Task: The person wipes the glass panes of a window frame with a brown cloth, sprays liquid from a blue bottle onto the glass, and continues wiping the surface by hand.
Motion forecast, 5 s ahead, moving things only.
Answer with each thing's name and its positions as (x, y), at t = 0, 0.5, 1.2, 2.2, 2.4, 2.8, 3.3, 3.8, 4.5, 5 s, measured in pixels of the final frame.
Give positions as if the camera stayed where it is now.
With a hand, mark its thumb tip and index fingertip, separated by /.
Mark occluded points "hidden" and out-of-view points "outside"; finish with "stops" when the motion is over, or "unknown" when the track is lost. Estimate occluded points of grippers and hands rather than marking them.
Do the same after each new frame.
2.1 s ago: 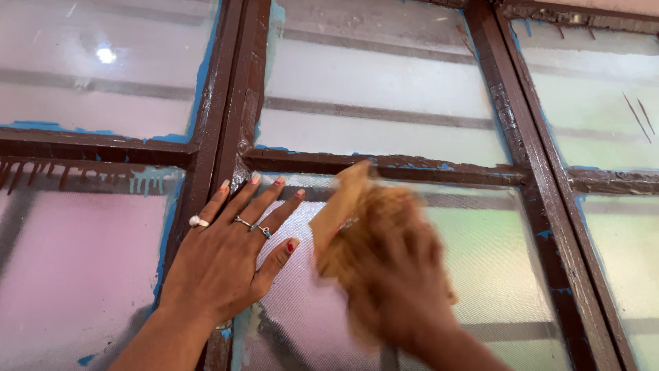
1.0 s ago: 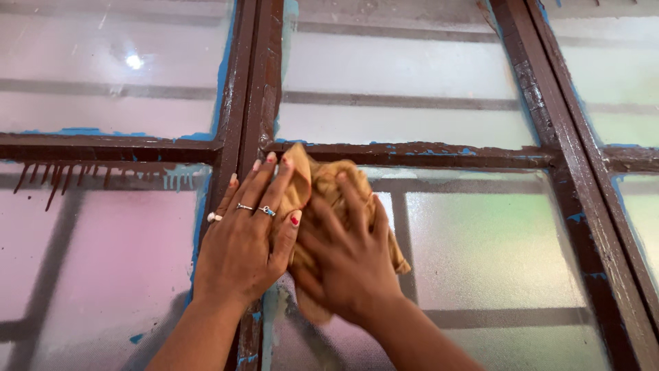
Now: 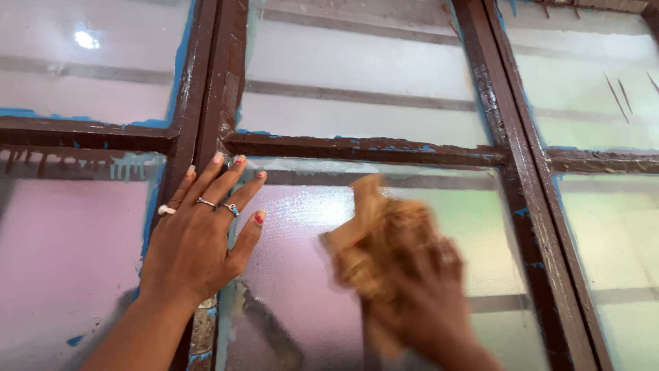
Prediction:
brown cloth: (389, 253) (385, 263) (423, 296) (374, 353) (408, 291) (369, 340) (382, 344) (297, 279) (304, 286) (285, 268)
left hand: (259, 216)/(261, 175) (270, 233)/(259, 181) (269, 262)/(257, 204) (266, 290)/(263, 233) (268, 294)/(263, 239) (269, 293)/(262, 237) (271, 291)/(263, 234) (280, 302)/(276, 241) (348, 336)/(312, 269) (328, 332)/(333, 266)
right hand: (366, 302)/(373, 235) (368, 315)/(375, 255) (398, 343)/(414, 282) outside/(354, 355) (374, 338)/(388, 290) outside/(354, 330) outside/(370, 329) (260, 337)/(282, 262) (379, 308)/(375, 263) (378, 312)/(374, 268)

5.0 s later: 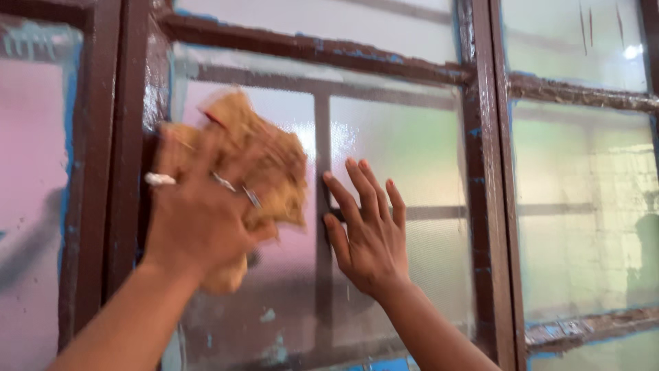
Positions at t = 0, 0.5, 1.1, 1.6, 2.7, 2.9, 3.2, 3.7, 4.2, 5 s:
brown cloth: (237, 175) (231, 186) (244, 199) (225, 169) (287, 215) (231, 171) (281, 209) (264, 203) (254, 198) (268, 206)
left hand: (282, 238)/(287, 174) (282, 240)/(275, 175) (281, 266)/(300, 192) (273, 212)/(257, 151) (318, 283)/(343, 209) (282, 221)/(274, 149) (300, 279)/(327, 211) (287, 274)/(317, 197) (282, 263)/(304, 188) (299, 269)/(315, 202)
right hand: (331, 220)/(329, 179) (330, 216)/(329, 175) (328, 220)/(347, 168) (345, 230)/(349, 179) (351, 227)/(359, 177) stops

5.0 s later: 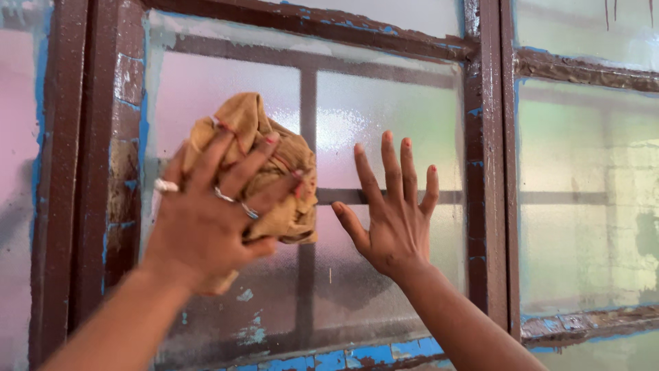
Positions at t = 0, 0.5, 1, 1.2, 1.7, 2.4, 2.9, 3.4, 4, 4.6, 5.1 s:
brown cloth: (249, 183) (241, 174) (250, 173) (226, 152) (239, 166) (240, 170) (228, 171) (210, 157) (239, 165) (270, 194) (270, 197)
left hand: (281, 250)/(297, 181) (274, 241)/(293, 169) (276, 243)/(302, 171) (285, 198)/(267, 126) (304, 222)/(273, 139) (273, 233)/(277, 171) (253, 244)/(264, 180) (252, 221)/(245, 158) (273, 232)/(280, 156) (298, 265)/(322, 195) (303, 267)/(321, 196)
right hand: (335, 206)/(353, 151) (355, 194)/(378, 146) stops

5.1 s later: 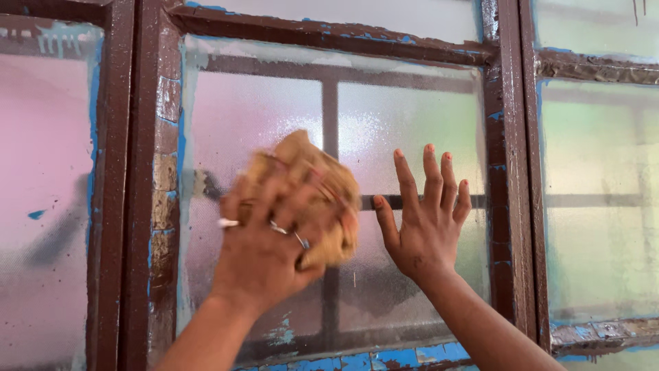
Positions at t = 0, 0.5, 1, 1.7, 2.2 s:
brown cloth: (295, 204) (273, 198) (274, 192) (260, 149) (260, 155)
left hand: (327, 271)/(343, 203) (308, 262)/(314, 195) (308, 258)/(318, 189) (288, 210)/(284, 152) (288, 219)/(292, 152)

